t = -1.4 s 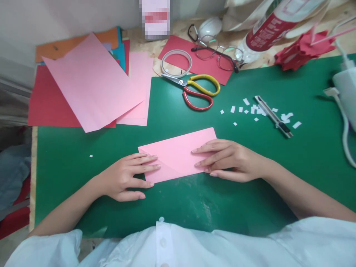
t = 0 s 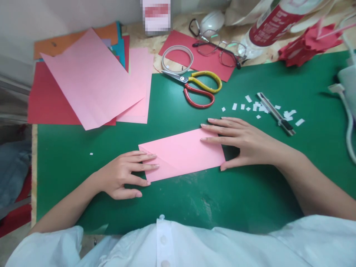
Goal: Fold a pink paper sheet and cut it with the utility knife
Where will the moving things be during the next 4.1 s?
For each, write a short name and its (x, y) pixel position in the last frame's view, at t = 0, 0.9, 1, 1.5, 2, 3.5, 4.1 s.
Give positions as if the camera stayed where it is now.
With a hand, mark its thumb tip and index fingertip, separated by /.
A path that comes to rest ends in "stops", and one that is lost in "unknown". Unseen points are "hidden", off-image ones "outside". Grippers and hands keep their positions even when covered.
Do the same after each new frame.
creased pink paper sheet: (181, 154) (179, 151) (180, 149) (181, 146) (182, 146) (183, 156) (172, 152)
left hand: (142, 192)/(149, 185) (150, 176)/(159, 157) (149, 171)/(157, 153) (145, 163)/(152, 145) (145, 163)/(152, 143) (136, 159)/(143, 159) (149, 170)/(168, 165)
right hand: (216, 164)/(200, 140) (213, 159)/(205, 125) (212, 158)/(205, 126) (211, 142)/(209, 117) (214, 143)/(222, 116) (210, 177)/(198, 183) (199, 174)/(193, 173)

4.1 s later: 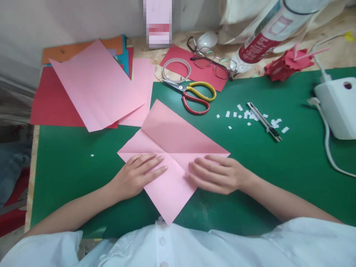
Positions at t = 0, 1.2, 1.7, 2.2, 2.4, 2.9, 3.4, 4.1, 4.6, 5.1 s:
creased pink paper sheet: (171, 154) (183, 159) (182, 155) (181, 151) (180, 152) (180, 155) (179, 154) stops
left hand: (149, 172)/(166, 167) (153, 186)/(163, 164) (143, 190)/(136, 189) (154, 194)/(166, 180) (154, 189)/(167, 180) (153, 189)/(162, 179) (154, 185)/(168, 174) (153, 180)/(166, 168) (154, 181)/(166, 167) (163, 189)/(171, 161)
right hand: (196, 176)/(190, 175) (216, 165)/(215, 170) (208, 150)/(220, 156) (208, 147)/(207, 123) (209, 147)/(203, 141) (206, 152)/(198, 149) (205, 147)/(199, 146) (205, 141)/(201, 138) (203, 142)/(200, 142) (204, 142)/(199, 143)

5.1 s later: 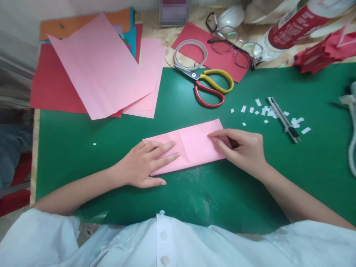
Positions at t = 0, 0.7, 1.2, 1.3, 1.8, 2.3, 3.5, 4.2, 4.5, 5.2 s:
left hand: (167, 184)/(177, 155) (173, 176)/(182, 148) (174, 173)/(183, 148) (174, 172)/(183, 148) (175, 172)/(183, 149) (173, 168)/(182, 149) (159, 183)/(182, 146) (160, 184)/(181, 147) (161, 185)/(180, 148) (159, 163)/(172, 142)
right hand: (215, 138)/(209, 139) (218, 138)/(210, 140) (219, 139)/(210, 141) (219, 140)/(211, 141) (210, 146)/(207, 147) (192, 185)/(176, 172) (189, 167)/(188, 143) (202, 182)/(190, 164) (232, 173)/(228, 155) (195, 157)/(191, 151)

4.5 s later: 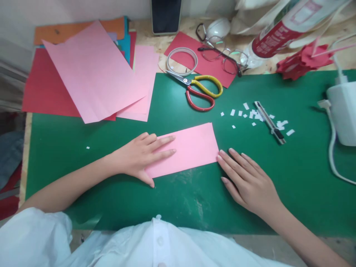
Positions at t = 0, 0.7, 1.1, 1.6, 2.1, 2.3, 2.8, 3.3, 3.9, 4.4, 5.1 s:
creased pink paper sheet: (178, 150) (173, 144) (170, 129) (166, 128) (169, 128) (163, 127) (158, 126) (159, 127) (160, 125) (161, 125) (170, 133)
silver and black utility knife: (270, 122) (270, 122) (270, 122) (270, 122) (270, 122) (270, 122) (270, 122) (270, 122) (270, 122) (269, 117) (247, 119)
left hand: (155, 188)/(173, 150) (152, 166)/(165, 145) (159, 144)/(163, 142) (155, 143)/(158, 143) (149, 139)/(155, 140) (146, 141)/(151, 144) (136, 142)/(143, 144) (137, 155)/(157, 139) (151, 144)/(152, 114) (150, 145)/(150, 115) (149, 139)/(145, 137)
right hand: (223, 174)/(218, 157) (187, 159)/(183, 153) (181, 144)/(180, 142) (172, 143)/(170, 143) (182, 144)/(188, 148) (182, 144)/(187, 150) (189, 136)/(208, 133) (193, 131)/(197, 126) (240, 113)/(243, 110) (263, 123)/(275, 126) (250, 131)/(241, 124)

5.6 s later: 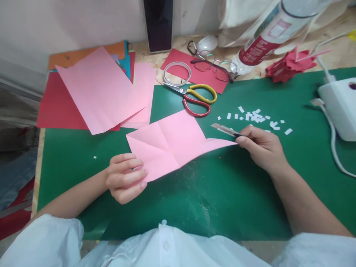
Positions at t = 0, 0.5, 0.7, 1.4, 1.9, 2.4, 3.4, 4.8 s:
creased pink paper sheet: (174, 152) (170, 142) (171, 137) (173, 136) (169, 147) (170, 147) (171, 147) (166, 150)
silver and black utility knife: (231, 133) (223, 137) (225, 138) (236, 137) (230, 141) (233, 143) (232, 144) (242, 134)
left hand: (138, 178)/(143, 183) (138, 170)/(144, 185) (148, 158)/(161, 153) (190, 159)/(208, 140) (190, 172)/(202, 147) (192, 175)/(202, 147) (193, 173)/(205, 143) (190, 144)/(192, 122)
right hand: (233, 136)/(240, 143) (221, 138)/(234, 143) (221, 138)/(234, 141) (226, 139)/(234, 137) (228, 145)/(233, 137) (231, 146)/(237, 140) (234, 148)/(239, 141) (239, 137)/(243, 137)

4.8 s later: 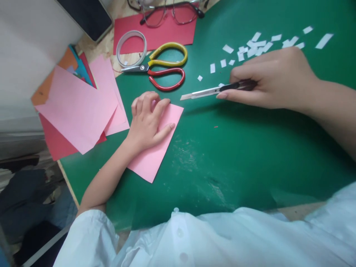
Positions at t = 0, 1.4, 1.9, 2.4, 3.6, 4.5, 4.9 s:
silver and black utility knife: (220, 90) (214, 96) (212, 98) (209, 99) (207, 103) stops
left hand: (176, 126)/(171, 99) (178, 121)/(166, 106) (173, 119)/(166, 105) (167, 113)/(169, 107) (170, 118)/(169, 111) (171, 133)/(178, 120) (173, 151)/(178, 122)
right hand: (222, 95)/(240, 88) (212, 100)/(223, 92) (212, 101)/(221, 94) (211, 103)/(218, 94) (209, 107)/(209, 97) (210, 105)/(199, 103) (209, 106)/(198, 103)

